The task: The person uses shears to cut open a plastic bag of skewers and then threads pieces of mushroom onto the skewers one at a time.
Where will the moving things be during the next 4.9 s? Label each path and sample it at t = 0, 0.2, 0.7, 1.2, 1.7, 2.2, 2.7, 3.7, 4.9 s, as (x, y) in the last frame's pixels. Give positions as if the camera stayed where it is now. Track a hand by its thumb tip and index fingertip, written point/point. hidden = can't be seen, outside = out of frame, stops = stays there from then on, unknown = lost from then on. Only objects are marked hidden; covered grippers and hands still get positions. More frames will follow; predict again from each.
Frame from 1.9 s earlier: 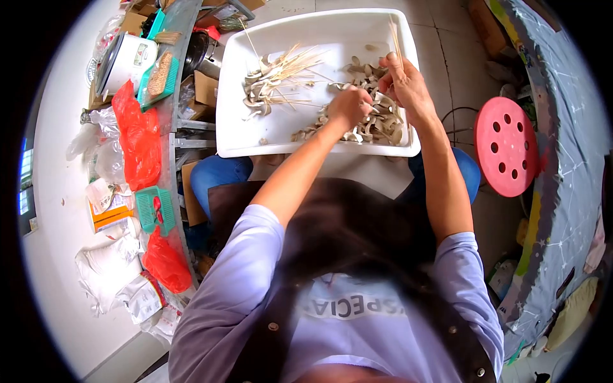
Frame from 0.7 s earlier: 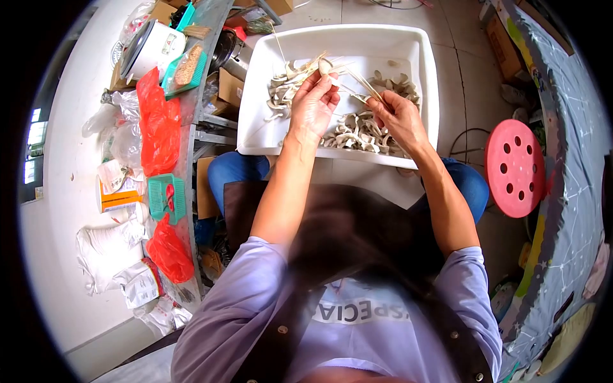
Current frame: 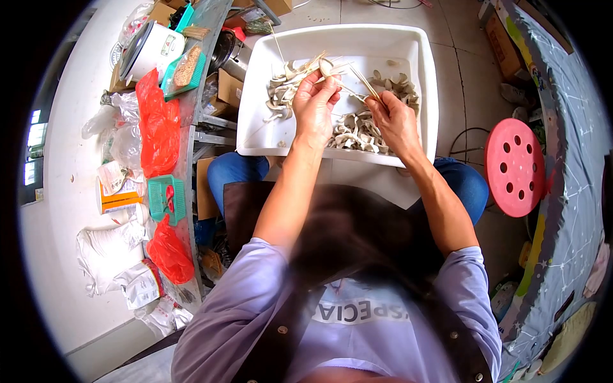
bunch of bamboo skewers: (369, 88) (370, 88) (368, 90) (366, 91) (366, 91) (368, 94) (365, 95) (430, 68) (375, 95)
grey-white mushroom piece: (325, 68) (321, 69) (327, 70) (334, 82) (334, 84) (336, 85) (331, 85) hidden hidden
left hand: (331, 79)/(326, 71) (328, 79)/(322, 71) (333, 79)/(327, 72) (327, 80)/(333, 75) (329, 83)/(326, 79) (328, 81)/(329, 82) (332, 86)/(331, 88) (371, 100)/(372, 97) (341, 89)/(345, 87)
right hand: (369, 102)/(375, 107) (369, 103)/(375, 107) (370, 102)/(377, 108) (368, 104)/(374, 108) (368, 105)/(371, 108) (363, 107)/(363, 110) (359, 109)/(359, 112) (423, 75)/(414, 76) (367, 106)/(371, 107)

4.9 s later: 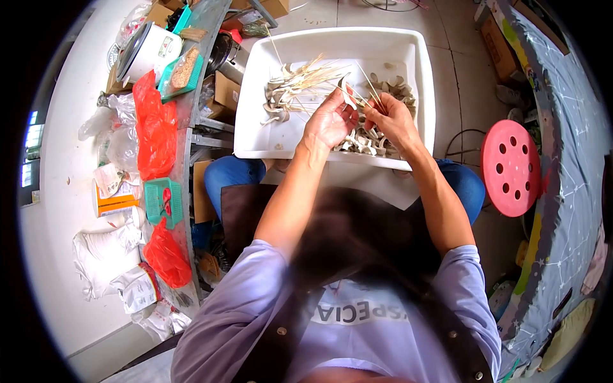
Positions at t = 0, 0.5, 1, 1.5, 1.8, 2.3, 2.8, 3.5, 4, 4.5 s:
bunch of bamboo skewers: (374, 98) (371, 97) (370, 97) (369, 97) (369, 98) (369, 98) (404, 76) (413, 70) (378, 88) (361, 104)
grey-white mushroom piece: (346, 93) (320, 82) (322, 81) (326, 83) (324, 82) (325, 82) (296, 83) hidden hidden hidden
grey-white mushroom piece: hidden hidden hidden hidden hidden hidden hidden hidden (346, 97) (324, 101)
left hand: (340, 92)/(344, 89) (315, 83)/(319, 82) (316, 82)/(319, 78) (322, 84)/(324, 84) (329, 88)/(328, 89) (329, 86)/(328, 88) (297, 79)/(302, 84) (377, 121)/(371, 116) (346, 101)/(348, 93) (325, 91)/(333, 91)
right hand: (366, 108)/(369, 110) (367, 112)/(367, 111) (366, 111)/(366, 110) (364, 109)/(365, 111) (364, 112)/(365, 111) (364, 112)/(366, 112) (396, 87)/(389, 88) (406, 79)/(394, 81) (379, 100)/(372, 101) (365, 115)/(360, 117)

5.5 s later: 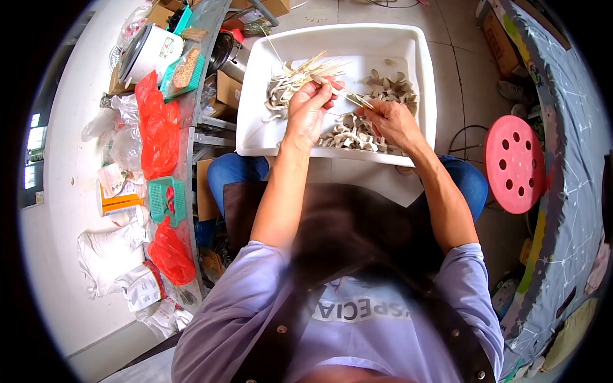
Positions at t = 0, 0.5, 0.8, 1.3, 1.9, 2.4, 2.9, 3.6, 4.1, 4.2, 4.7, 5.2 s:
bunch of bamboo skewers: (361, 101) (358, 101) (355, 103) (355, 100) (416, 65) (388, 73) (362, 95) (361, 105) (359, 105) (359, 105) (357, 104) (354, 105)
grey-white mushroom piece: hidden hidden hidden hidden hidden (368, 106) (350, 103) (324, 82) stops
left hand: (329, 85)/(333, 81) (335, 88)/(339, 87) (336, 91)/(341, 88) (332, 91)/(337, 89) (370, 95)/(371, 94) (366, 91)/(365, 93) (347, 91)/(351, 91) (318, 80)/(328, 77) stops
right hand: (365, 113)/(362, 115) (362, 113)/(358, 113) (357, 113)/(355, 117) (362, 108)/(360, 107) (415, 71)/(406, 75) (394, 87)/(386, 84) (369, 100)/(368, 104) (367, 110)/(366, 112) (366, 109)/(364, 111) (365, 109)/(363, 111) (365, 109)/(363, 112) (359, 109)/(358, 111)

